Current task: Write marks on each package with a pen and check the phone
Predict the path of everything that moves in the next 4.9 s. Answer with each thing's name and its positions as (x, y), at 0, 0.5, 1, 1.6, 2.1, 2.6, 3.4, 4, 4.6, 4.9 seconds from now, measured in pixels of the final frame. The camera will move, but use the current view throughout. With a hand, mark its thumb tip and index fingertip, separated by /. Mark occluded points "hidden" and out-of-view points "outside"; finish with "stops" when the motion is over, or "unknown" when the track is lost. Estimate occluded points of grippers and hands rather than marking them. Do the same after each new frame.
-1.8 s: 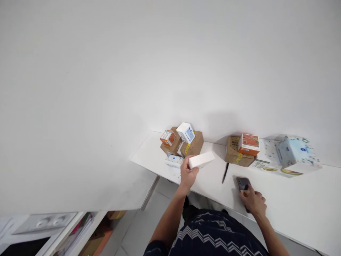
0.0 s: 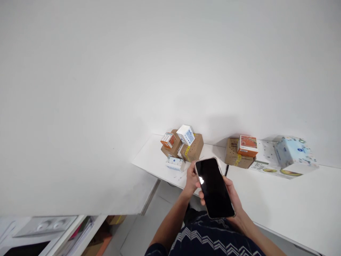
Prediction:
slim white box: hidden (203, 160) (203, 153) (203, 147) (204, 138) (204, 141) stops
smartphone: (215, 188) (236, 188) (250, 194) (245, 188) (246, 188) (258, 195) stops
orange printed box: (247, 146) (247, 146) (247, 146) (247, 146) (247, 146) (247, 145) (223, 164) (215, 162) (222, 163) (227, 163)
left hand: (206, 169)/(202, 168) (201, 170)/(198, 161) unknown
right hand: (219, 175)/(201, 181) (235, 181)/(231, 178) (244, 194)/(247, 187) (245, 190)/(250, 186) (249, 187)/(251, 184) (240, 151)/(252, 144) (234, 170)/(227, 159) (237, 169)/(222, 159) (231, 165)/(225, 157) (235, 174)/(234, 156)

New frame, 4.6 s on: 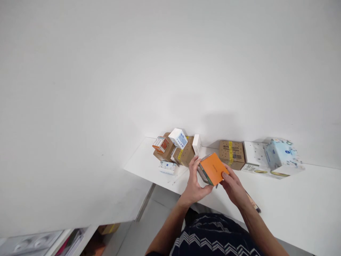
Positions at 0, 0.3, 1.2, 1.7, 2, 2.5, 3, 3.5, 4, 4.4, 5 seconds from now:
orange printed box: (213, 169) (218, 170) (200, 179) (212, 182) (215, 181) (210, 170) (207, 170) (207, 174) (204, 174) (204, 171) (202, 165)
black pen: (218, 176) (218, 176) (218, 176) hidden hidden hidden hidden hidden (219, 178) (219, 176) (250, 169)
left hand: (212, 185)/(200, 160) (205, 184)/(198, 156) (181, 181)/(182, 165) (192, 198)/(189, 171) (192, 178)/(190, 163) (192, 173)/(194, 163) (194, 174)/(190, 161) (195, 173)/(197, 162) (196, 175)/(196, 161) (196, 173)/(193, 161) (195, 168)/(189, 159)
right hand: (222, 171)/(217, 162) (226, 181)/(225, 162) (216, 191)/(206, 175) (216, 187)/(211, 168) (231, 184)/(218, 171) (222, 170)/(214, 167) (221, 170)/(214, 164) (218, 168)/(208, 176) (218, 169)/(218, 176) (215, 181)/(217, 180) (228, 164)/(229, 165)

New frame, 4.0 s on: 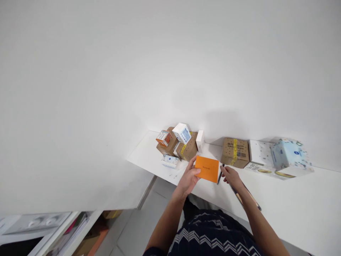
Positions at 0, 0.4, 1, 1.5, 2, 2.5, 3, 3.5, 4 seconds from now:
smartphone: (248, 198) (248, 198) (248, 198) (248, 198) (248, 198) (248, 198) (248, 198) (248, 198) (237, 193)
orange printed box: (207, 169) (206, 166) (204, 161) (204, 164) (205, 166) (203, 168) (201, 165) (199, 164) (197, 163)
black pen: (221, 174) (221, 173) (256, 167) (234, 176) (233, 178) (233, 178) (230, 161) (225, 174) (228, 177)
left hand: (200, 169)/(199, 157) (200, 167)/(196, 156) (199, 163)/(193, 154) (200, 167)/(191, 155) (200, 169)/(192, 156) (199, 170)/(191, 157) (196, 168)/(189, 157) (194, 167)/(187, 157) (193, 166)/(186, 156)
right hand: (220, 166)/(220, 172) (216, 178)/(218, 176) (233, 161)/(233, 162) (211, 166)/(209, 168) (211, 168)/(210, 170) (211, 168)/(208, 170) (217, 162)/(215, 166) (222, 178)/(225, 180) (238, 193)/(240, 185)

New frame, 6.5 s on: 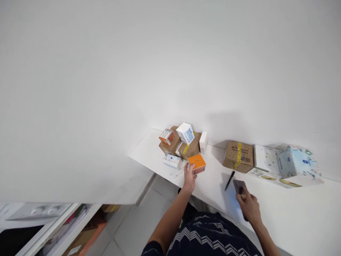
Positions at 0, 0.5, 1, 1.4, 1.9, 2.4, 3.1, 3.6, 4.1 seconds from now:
smartphone: (242, 196) (253, 201) (262, 211) stops
orange printed box: (197, 164) (197, 161) (201, 154) stops
cardboard box with yellow tape: (239, 156) (239, 156) (239, 156) (238, 155) (234, 150) (222, 154) (224, 160) (219, 159) (225, 165)
left hand: (194, 164)/(190, 162) (195, 161)/(190, 162) (200, 155)/(200, 155) (220, 160)/(220, 157) (223, 155)/(220, 151) (207, 162)/(204, 152) (202, 162)/(201, 155) (199, 159)/(201, 154) (207, 170)/(204, 149)
right hand: (237, 193)/(242, 187) (245, 200)/(252, 196) (238, 180)/(241, 175) (238, 163)/(243, 159) (238, 163)/(239, 158) (239, 164)/(239, 151) (240, 169)/(242, 154) unknown

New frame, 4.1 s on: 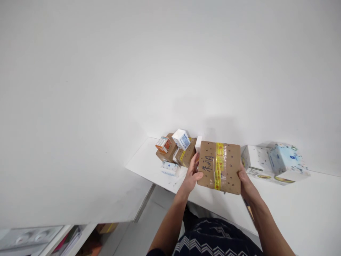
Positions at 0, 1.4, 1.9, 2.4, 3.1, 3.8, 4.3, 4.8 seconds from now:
cardboard box with yellow tape: (219, 167) (211, 172) (210, 166) (210, 170) (209, 180) (207, 178) stops
left hand: (202, 173)/(199, 153) (203, 184)/(189, 155) (209, 189)/(197, 161) (203, 182)/(193, 162) (192, 164)/(193, 159) (198, 189)/(195, 175) (210, 190)/(216, 186) (216, 187)/(220, 183)

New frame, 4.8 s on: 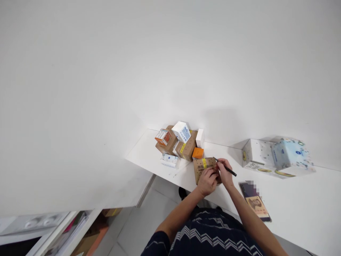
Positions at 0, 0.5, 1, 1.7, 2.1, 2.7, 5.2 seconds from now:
smartphone: (255, 201) (255, 201) (255, 201) (255, 201) (255, 201) (252, 199) (214, 180)

